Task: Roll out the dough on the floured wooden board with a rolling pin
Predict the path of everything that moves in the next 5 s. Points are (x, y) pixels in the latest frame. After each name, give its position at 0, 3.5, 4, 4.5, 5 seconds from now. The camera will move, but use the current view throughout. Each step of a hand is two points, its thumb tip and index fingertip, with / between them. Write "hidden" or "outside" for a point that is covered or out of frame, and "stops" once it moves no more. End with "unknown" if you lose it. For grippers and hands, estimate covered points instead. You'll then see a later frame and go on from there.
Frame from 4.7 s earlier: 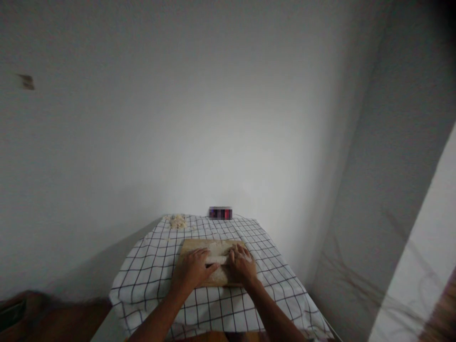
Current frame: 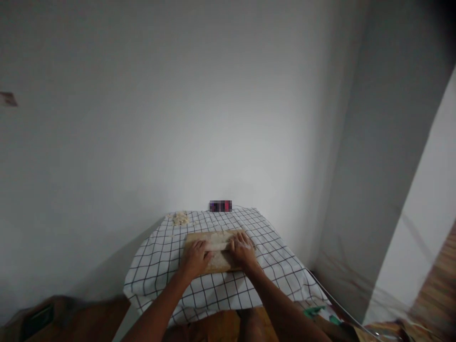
pale wooden rolling pin: (217, 247) (210, 246) (211, 251) (210, 255) (211, 255)
left hand: (210, 250)/(211, 247) (195, 241)/(197, 244) (195, 260)/(199, 255) (197, 261)/(195, 253) (202, 266)/(206, 250)

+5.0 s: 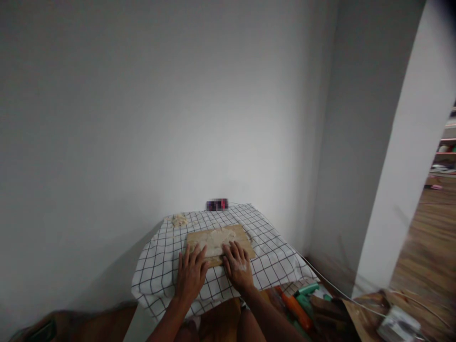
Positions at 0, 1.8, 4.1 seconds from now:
pale wooden rolling pin: (213, 252) (212, 232) (211, 248)
left hand: (205, 262)/(207, 247) (204, 219)/(203, 225) (203, 255)/(203, 244)
right hand: (227, 257)/(223, 246) (218, 219)/(221, 220) (228, 247)/(220, 244)

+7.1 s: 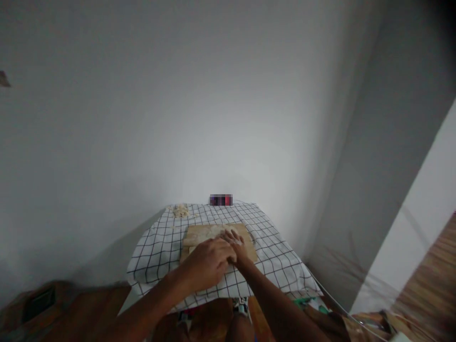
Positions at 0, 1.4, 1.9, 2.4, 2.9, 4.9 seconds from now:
pale wooden rolling pin: (216, 246) (212, 227) (214, 230) (213, 235) (214, 242) (222, 228)
right hand: (220, 243)/(217, 238) (218, 209)/(221, 213) (221, 220)/(221, 220) (222, 229)/(221, 231) unknown

